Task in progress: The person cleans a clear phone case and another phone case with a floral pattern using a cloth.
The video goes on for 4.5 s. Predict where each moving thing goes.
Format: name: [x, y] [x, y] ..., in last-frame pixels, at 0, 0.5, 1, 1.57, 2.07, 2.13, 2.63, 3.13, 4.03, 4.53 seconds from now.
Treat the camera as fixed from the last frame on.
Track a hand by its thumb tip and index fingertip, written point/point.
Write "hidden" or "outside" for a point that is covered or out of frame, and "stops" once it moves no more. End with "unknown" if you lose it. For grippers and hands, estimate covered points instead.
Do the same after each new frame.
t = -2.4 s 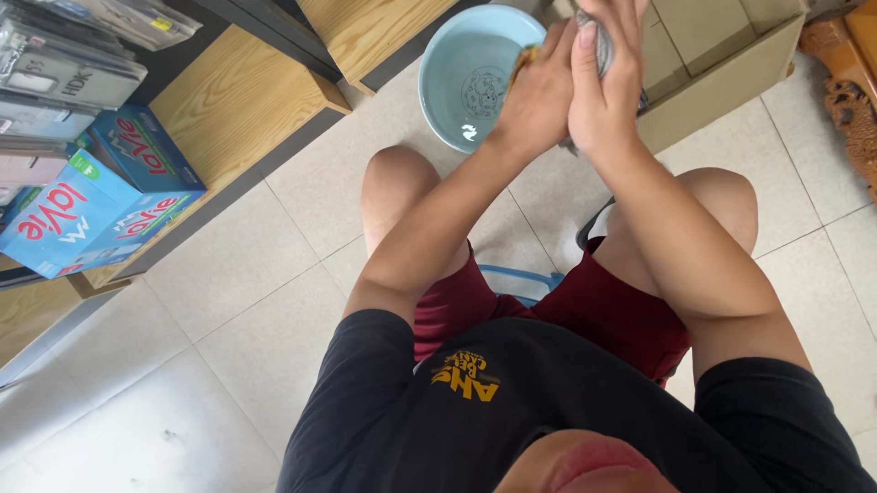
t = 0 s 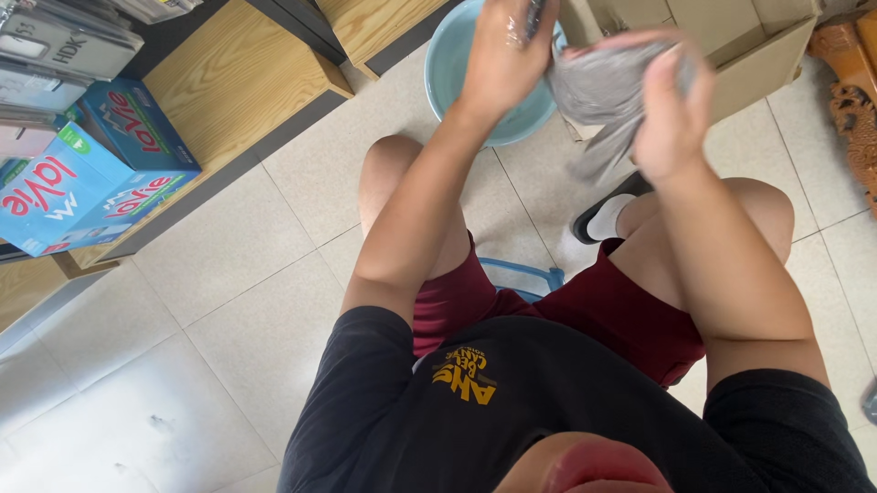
sunflower phone case in clear plastic sleeve: [536, 27] [547, 63] [564, 75] [554, 90] [552, 95] [555, 92] [569, 101] [570, 89] [592, 101] [543, 63]
grey cloth: [607, 96] [636, 44] [638, 53] [647, 66] [637, 53] [636, 52] [641, 51] [672, 36] [629, 44] [599, 65]
left hand: [549, 12]/[546, 8] outside [595, 11]/outside [598, 19]/[582, 15] [600, 26]/[582, 11] [601, 28]/[593, 6] [608, 58]/[607, 34] [589, 48]/[600, 4] [581, 94]/[632, 76] outside/[582, 12]
right hand: [664, 54]/[609, 47] outside outside outside [614, 4]/outside outside outside outside outside/[614, 12] [563, 46]/[570, 13]

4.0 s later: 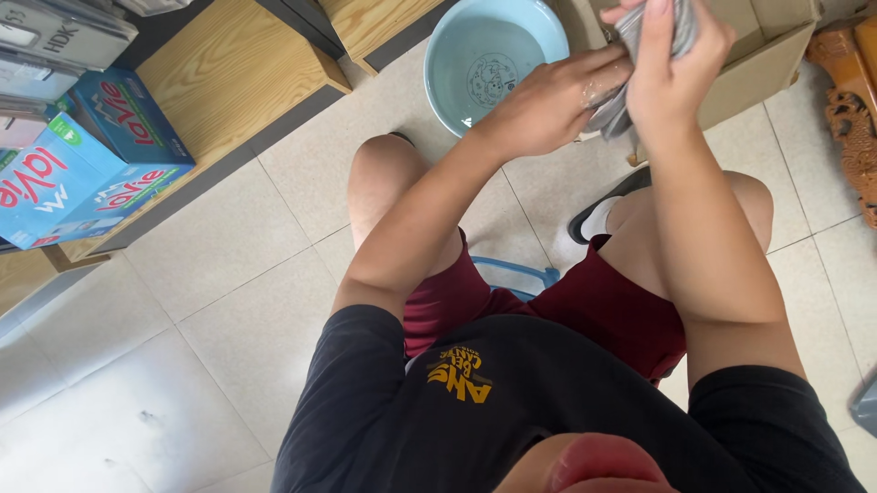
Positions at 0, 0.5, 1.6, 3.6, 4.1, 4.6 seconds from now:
sunflower phone case in clear plastic sleeve: [598, 104] [550, 64] [549, 57] [556, 93] [545, 83] [539, 80]
grey cloth: [639, 48] [606, 68] [637, 51] hidden hidden [646, 42]
left hand: [586, 96]/[639, 80] outside/[591, 14] [569, 24]/[559, 36] [567, 53]/[601, 72] [545, 40]/[596, 47] [540, 38]/[591, 46]
right hand: outside/[624, 15] [570, 48]/[579, 14] outside unknown

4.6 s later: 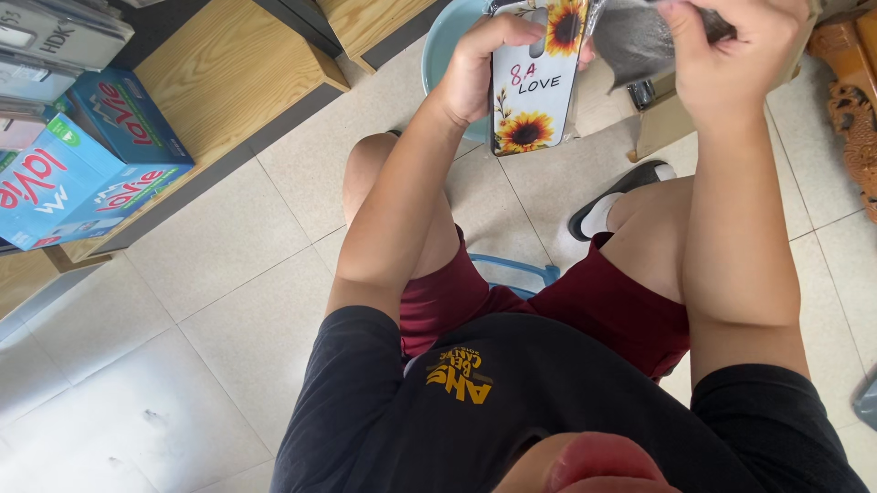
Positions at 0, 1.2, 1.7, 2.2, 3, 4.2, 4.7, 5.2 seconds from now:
sunflower phone case in clear plastic sleeve: [534, 77] [539, 80] [533, 70] [532, 96] [531, 97] [536, 93] [478, 57] [449, 51]
grey cloth: [643, 37] [645, 38] [629, 19] [625, 64] [623, 60] [606, 81] [585, 47] [565, 63]
left hand: [535, 33]/[586, 41] [546, 42]/[593, 65] [546, 34]/[581, 45] [563, 83]/[622, 32] [575, 81]/[623, 36] [573, 66]/[611, 31] [448, 16]/[463, 8] [417, 7]/[424, 24]
right hand: outside [620, 20]/[635, 32] unknown

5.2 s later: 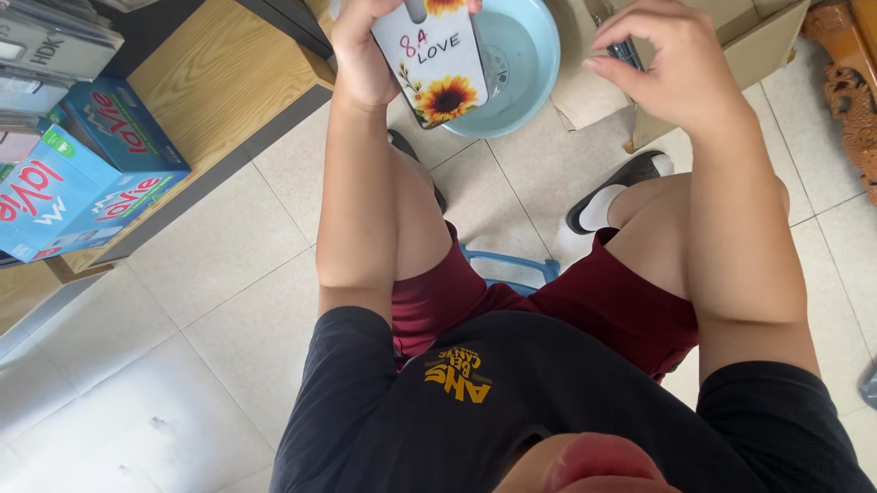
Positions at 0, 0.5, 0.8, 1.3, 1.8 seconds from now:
sunflower phone case in clear plastic sleeve: [432, 48] [449, 86] [475, 90] [465, 75] [460, 74]
grey cloth: [549, 55] [527, 74] [546, 47] [562, 62] [548, 77]
left hand: [397, 5]/[405, 21] [428, 48]/[507, 39] [486, 62]/[534, 21] [473, 38]/[511, 51] [464, 32]/[508, 49]
right hand: [586, 60]/[594, 51] [544, 88]/[562, 62] [530, 96]/[556, 65] [573, 39]/[594, 44] [543, 89]/[576, 75]

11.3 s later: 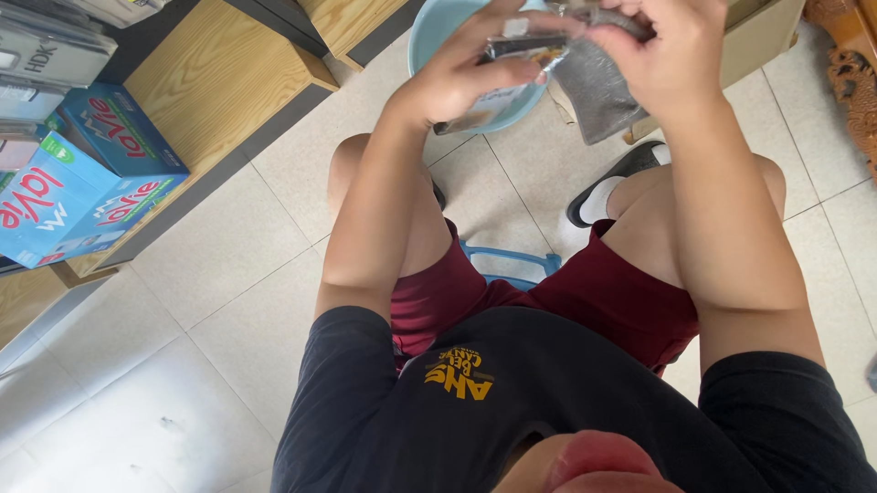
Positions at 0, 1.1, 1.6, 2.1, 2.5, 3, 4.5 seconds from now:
sunflower phone case in clear plastic sleeve: [497, 90] [468, 56] [456, 52] [467, 59] [474, 49] [471, 45] [478, 49]
grey cloth: [600, 82] [577, 39] [566, 44] [571, 31] [558, 25] [578, 43] [598, 43]
left hand: [542, 70]/[578, 35] [468, 13]/[495, 27] [437, 7]/[488, 16] [446, 12]/[502, 20] [447, 0]/[475, 5] outside/[458, 9] outside/[466, 12]

